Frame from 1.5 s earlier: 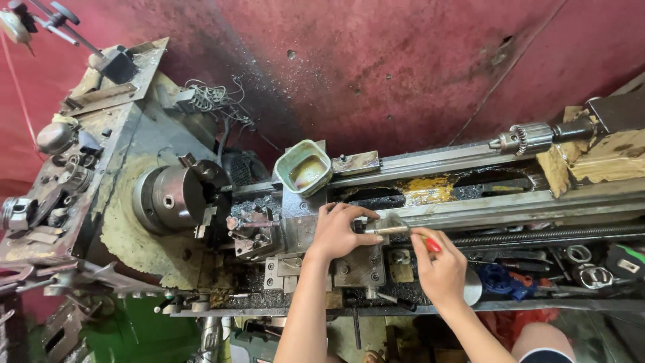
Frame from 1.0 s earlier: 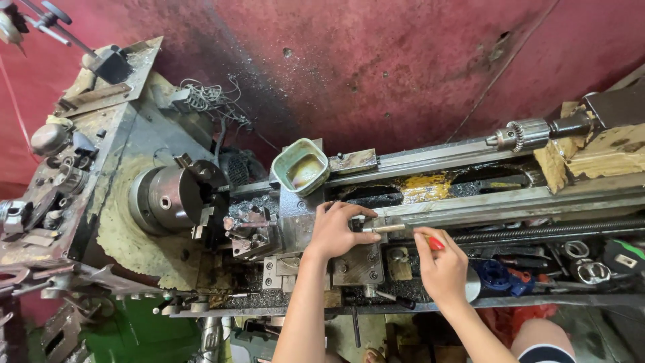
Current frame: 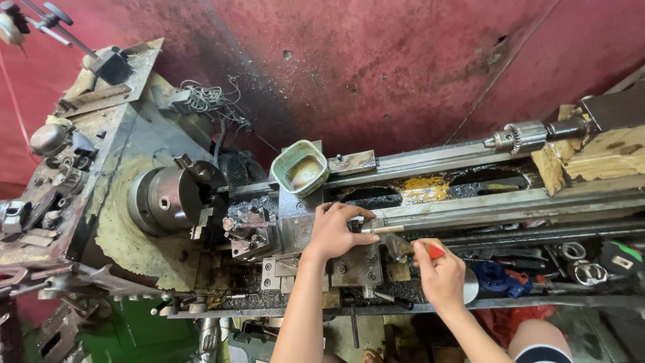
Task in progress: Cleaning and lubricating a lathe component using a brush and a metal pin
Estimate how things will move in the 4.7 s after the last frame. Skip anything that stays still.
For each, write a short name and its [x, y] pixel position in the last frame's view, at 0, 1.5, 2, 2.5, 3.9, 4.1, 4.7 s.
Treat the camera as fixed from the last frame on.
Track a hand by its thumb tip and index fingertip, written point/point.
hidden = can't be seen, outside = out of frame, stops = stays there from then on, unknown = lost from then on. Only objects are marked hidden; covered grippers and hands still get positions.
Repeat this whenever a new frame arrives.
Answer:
paintbrush with red-tipped wooden handle: [415, 248] [425, 238] [426, 239] [420, 250] [406, 243] [419, 225] [398, 237]
right hand: [419, 246]/[413, 248] [429, 237]/[422, 235] [431, 235]/[424, 236] [423, 245]/[416, 248] [408, 235]/[403, 231] [427, 228]/[422, 223] [393, 234]/[391, 230]

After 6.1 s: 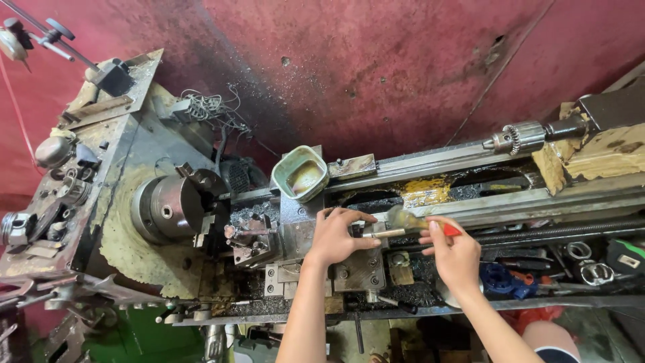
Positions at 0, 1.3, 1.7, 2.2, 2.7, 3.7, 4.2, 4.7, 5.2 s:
paintbrush with red-tipped wooden handle: [424, 224] [420, 236] [428, 217] [421, 218] [405, 235] [421, 223] [415, 247] [412, 235] [414, 233]
right hand: [435, 226]/[427, 222] [426, 234]/[416, 232] [436, 219]/[429, 217] [429, 217]/[423, 218] [409, 232]/[402, 234] [425, 225]/[420, 219] [417, 253]/[408, 248] [410, 235]/[407, 231] [412, 233]/[408, 230]

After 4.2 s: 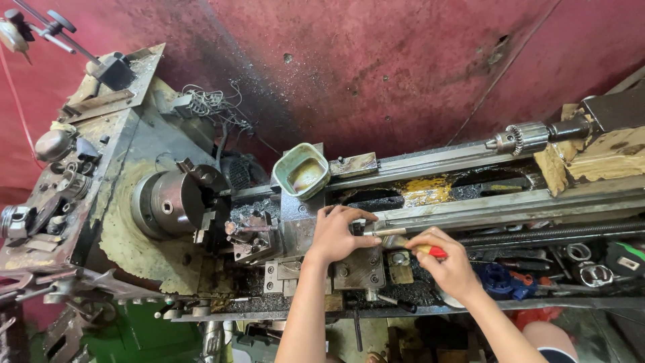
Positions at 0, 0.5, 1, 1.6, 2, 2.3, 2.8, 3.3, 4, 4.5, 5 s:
paintbrush with red-tipped wooden handle: [415, 246] [413, 233] [415, 232] [418, 225] [402, 232] [419, 213] [430, 214] [431, 211] [426, 207] [428, 213] [409, 231]
right hand: [418, 251]/[409, 246] [411, 233]/[408, 230] [413, 231]/[409, 228] [415, 224]/[415, 221] [397, 234]/[396, 226] [422, 213]/[420, 209] [432, 215]/[432, 212] [434, 211]/[433, 208] [427, 206]/[426, 202] [430, 214]/[428, 211] [406, 229]/[406, 226]

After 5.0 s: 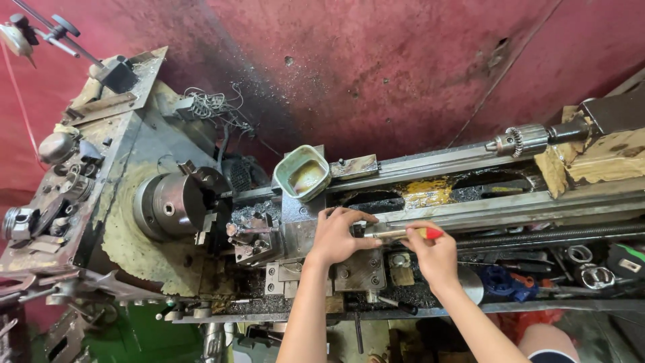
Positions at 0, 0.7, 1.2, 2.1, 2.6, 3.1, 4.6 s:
paintbrush with red-tipped wooden handle: [409, 233] [412, 233] [413, 230] [417, 217] [411, 227] [413, 233] [415, 237]
right hand: [407, 232]/[406, 228] [411, 231]/[409, 228] [411, 228]/[411, 225] [425, 214]/[422, 212] [410, 222]/[410, 220] [414, 232]/[413, 230] [415, 235]/[411, 233]

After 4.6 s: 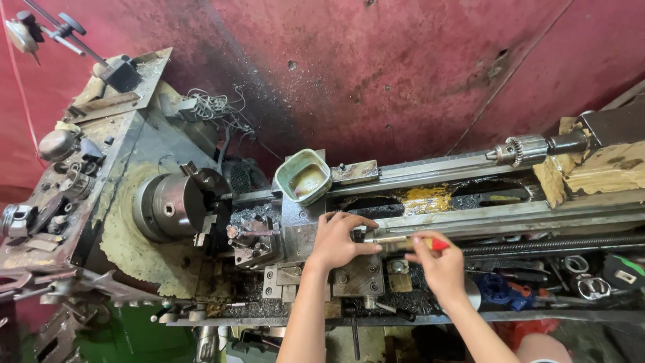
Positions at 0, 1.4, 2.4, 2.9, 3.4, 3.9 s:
paintbrush with red-tipped wooden handle: [415, 244] [431, 221] [433, 225] [422, 235] [550, 198] [548, 220]
right hand: [415, 242]/[411, 240] [436, 221]/[433, 218] [437, 225]/[436, 223] [423, 235]/[423, 230] [561, 200]/[558, 200] [554, 218]/[554, 218]

